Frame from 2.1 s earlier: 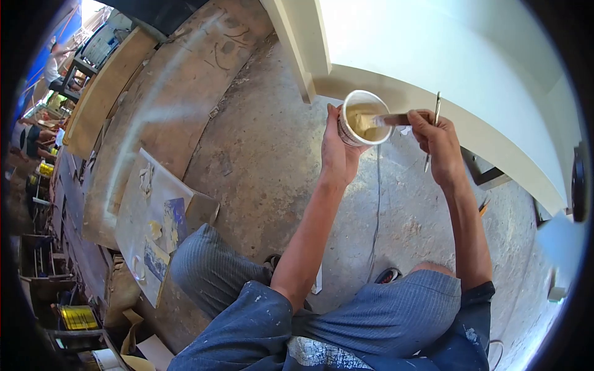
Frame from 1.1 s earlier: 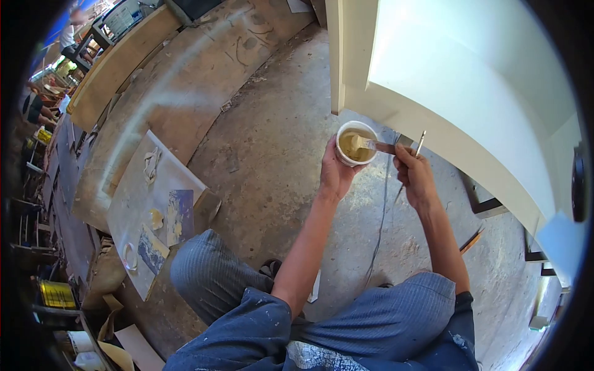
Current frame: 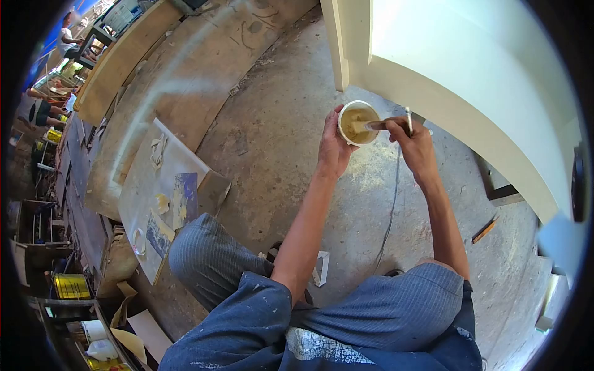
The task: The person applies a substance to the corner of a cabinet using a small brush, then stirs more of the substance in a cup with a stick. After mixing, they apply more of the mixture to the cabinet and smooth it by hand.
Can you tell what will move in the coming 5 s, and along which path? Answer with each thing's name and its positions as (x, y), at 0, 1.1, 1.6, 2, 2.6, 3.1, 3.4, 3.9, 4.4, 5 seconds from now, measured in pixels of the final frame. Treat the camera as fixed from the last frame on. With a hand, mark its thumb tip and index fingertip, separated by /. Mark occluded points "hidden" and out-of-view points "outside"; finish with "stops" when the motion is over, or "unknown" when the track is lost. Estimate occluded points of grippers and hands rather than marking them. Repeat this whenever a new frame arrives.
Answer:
white paper cup of putty: (358, 124) (411, 146) (343, 166) (286, 147) (182, 154) (189, 166) (178, 167) (167, 166) (141, 176) (279, 132)
flat stirring stick: (376, 125) (426, 154) (366, 163) (298, 131) (178, 138) (189, 157) (164, 147) (167, 133) (138, 138) (302, 116)
thin white paintbrush: (409, 123) (441, 154) (443, 182) (421, 184) (335, 139) (198, 146) (174, 104) (187, 105) (157, 113) (358, 107)
left hand: (331, 112)/(348, 107) (405, 177)/(411, 131) (331, 202)/(348, 156) (297, 180)/(294, 135) (200, 173)/(170, 147) (206, 187)/(170, 149) (194, 189)/(161, 154) (184, 188)/(155, 160) (159, 189)/(124, 169) (279, 166)/(274, 113)
right hand: (389, 123)/(386, 126) (427, 153)/(431, 143) (421, 177)/(423, 166) (401, 180)/(397, 176) (316, 148)/(313, 136) (194, 152)/(191, 145) (164, 131)/(172, 131) (167, 106)/(175, 115) (139, 115)/(147, 123) (326, 96)/(326, 109)

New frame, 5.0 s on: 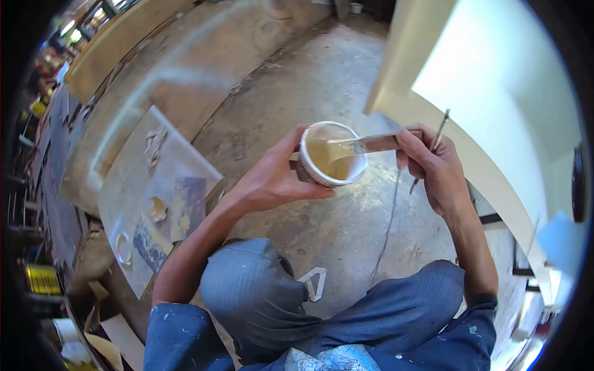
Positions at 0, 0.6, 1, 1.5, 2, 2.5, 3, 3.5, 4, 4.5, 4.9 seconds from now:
white paper cup of putty: (331, 154) (485, 210) (484, 234) (478, 239) (473, 239) (472, 230) (473, 233) (472, 232) (471, 233) (469, 230) (468, 226)
flat stirring stick: (368, 145) (494, 218) (492, 246) (486, 251) (482, 248) (479, 245) (477, 236) (476, 235) (484, 235) (483, 236) (474, 239)
thin white paintbrush: (430, 151) (503, 248) (496, 271) (491, 275) (489, 274) (477, 277) (473, 262) (473, 262) (483, 262) (484, 264) (476, 266)
left hand: (332, 194)/(322, 130) (473, 233)/(488, 187) (471, 248)/(490, 215) (465, 254)/(486, 221) (460, 252)/(482, 220) (461, 245)/(479, 212) (459, 244)/(486, 217) (458, 245)/(485, 218) (458, 246)/(485, 217) (456, 244)/(482, 215) (455, 238)/(480, 209)
right hand: (402, 132)/(394, 143) (509, 228)/(501, 232) (502, 256)/(496, 255) (495, 261)/(490, 258) (493, 260)/(487, 255) (472, 260)/(483, 252) (469, 252)/(480, 238) (468, 251)/(477, 240) (477, 250)/(486, 241) (478, 254)/(485, 243) (469, 256)/(476, 244)

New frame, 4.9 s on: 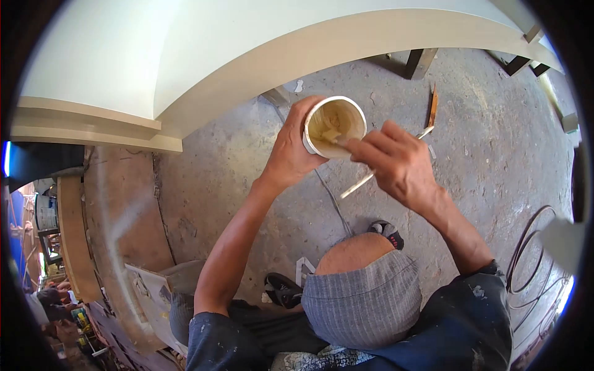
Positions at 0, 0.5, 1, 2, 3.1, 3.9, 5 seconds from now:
white paper cup of putty: (334, 127) (333, 138) (332, 134) (326, 126) (323, 128) (323, 127) (318, 121)
flat stirring stick: (343, 141) (329, 151) (329, 139) (330, 140) (319, 130) (318, 129) (312, 120)
thin white paintbrush: (387, 162) (371, 169) (370, 165) (371, 168) (358, 157) stops
left hand: (338, 153)/(321, 99) (333, 161)/(330, 107) (336, 161)/(327, 104) (340, 146)/(304, 104) (340, 153)/(292, 105) (345, 150)/(300, 102) (344, 149)/(288, 100)
right hand: (363, 161)/(351, 143) (348, 174)/(337, 161) (349, 162)/(334, 145) (350, 160)/(336, 136) (338, 153)/(320, 132) (340, 151)/(328, 131) (338, 146)/(321, 126)

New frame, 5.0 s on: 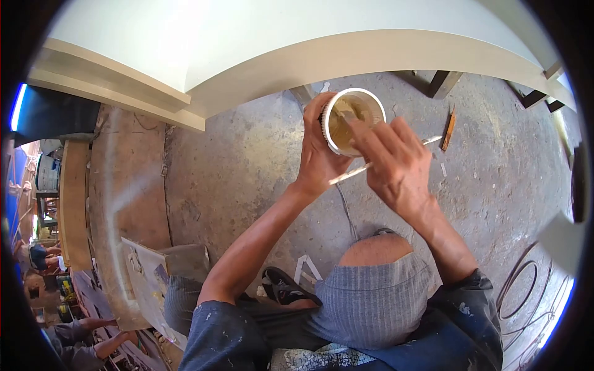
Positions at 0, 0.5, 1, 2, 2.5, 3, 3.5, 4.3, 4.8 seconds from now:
white paper cup of putty: (353, 122) (354, 120) (350, 119) (344, 123) (344, 120) (345, 120) (352, 128) (362, 143) (365, 140)
flat stirring stick: (351, 119) (352, 114) (345, 117) (339, 125) (343, 118) (347, 117) (365, 124) (368, 151) (365, 151)
thin white paintbrush: (385, 160) (389, 153) (383, 158) (374, 165) (376, 159) (393, 152) (411, 133) (403, 159) (403, 170)
left hand: (371, 152)/(329, 96) (365, 145)/(331, 90) (367, 143)/(325, 95) (358, 140)/(317, 97) (363, 147)/(312, 99) (360, 148)/(322, 101) (372, 163)/(340, 103) (368, 179)/(357, 118) (368, 176)/(357, 116)
right hand: (369, 147)/(359, 125) (369, 139)/(360, 119) (359, 145)/(351, 122) (355, 149)/(345, 129) (354, 142)/(347, 121) (365, 137)/(361, 119) (382, 131)/(377, 119) (382, 153)/(375, 144) (374, 164)/(367, 152)

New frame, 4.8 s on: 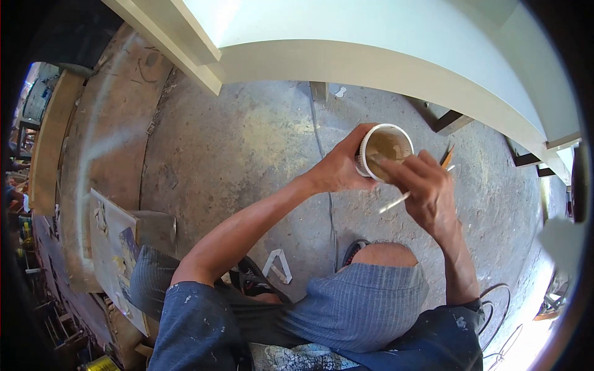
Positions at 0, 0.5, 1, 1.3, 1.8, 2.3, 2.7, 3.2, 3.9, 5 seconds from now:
white paper cup of putty: (385, 153) (381, 150) (377, 146) (348, 151) (210, 147) (81, 208) (96, 234) stops
flat stirring stick: (385, 163) (401, 150) (406, 138) (395, 131) (244, 117) (85, 199) (101, 222) (99, 224) (99, 224) hidden
thin white paintbrush: (417, 189) (447, 173) (460, 157) (446, 147) (288, 92) (71, 195) (79, 191) (139, 167) (227, 134) hidden
small cut-down cup with jagged rim: (126, 236) (126, 236) (126, 236) (126, 236) (126, 236) (126, 236) (126, 236) (126, 236) (89, 266) hidden
left hand: (378, 186)/(384, 129) (382, 190)/(383, 124) (370, 187)/(382, 121) (334, 194)/(359, 127) (217, 201)/(214, 123) (98, 231)/(81, 198) (108, 242)/(90, 233) (107, 259)/(95, 258) (104, 262)/(94, 254) unknown
right hand: (391, 177)/(390, 165) (417, 161)/(417, 147) (437, 132)/(425, 136) (422, 122)/(408, 125) (235, 114)/(244, 105) (76, 208)/(70, 199) (81, 207)/(79, 194) (111, 167)/(154, 163) (196, 133)/(227, 148) unknown

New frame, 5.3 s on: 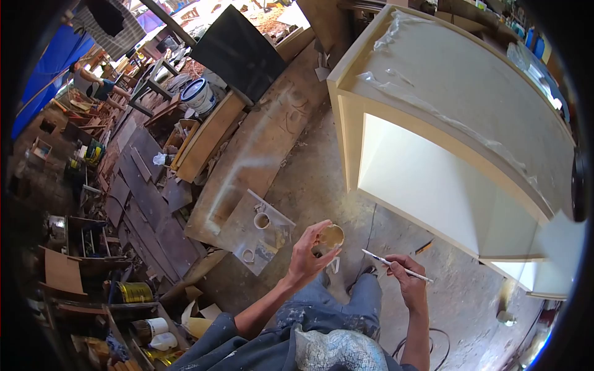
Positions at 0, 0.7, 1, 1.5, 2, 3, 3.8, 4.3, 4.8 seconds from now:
thin white paintbrush: (397, 266) (451, 272) (460, 267) (459, 264) (466, 264) (463, 272) (383, 191) (375, 204) (382, 194)
small cut-down cup with jagged rim: (330, 237) (375, 245) (396, 243) (407, 248) (417, 251) (400, 251) (285, 175) (283, 126) (341, 30)
left hand: (336, 251)/(329, 222) (379, 264)/(374, 226) (400, 263)/(397, 223) (412, 265)/(410, 228) (419, 269)/(419, 232) (403, 270)/(399, 234) (291, 188)/(283, 162) (284, 137)/(281, 113) (342, 36)/(332, 18)
right hand: (392, 263)/(387, 258) (446, 269)/(442, 261) (445, 265)/(447, 254) (437, 262)/(440, 255) (449, 260)/(451, 255) (452, 273)/(453, 266) (365, 187)/(371, 183) (362, 194)/(363, 190) (374, 183)/(374, 179)

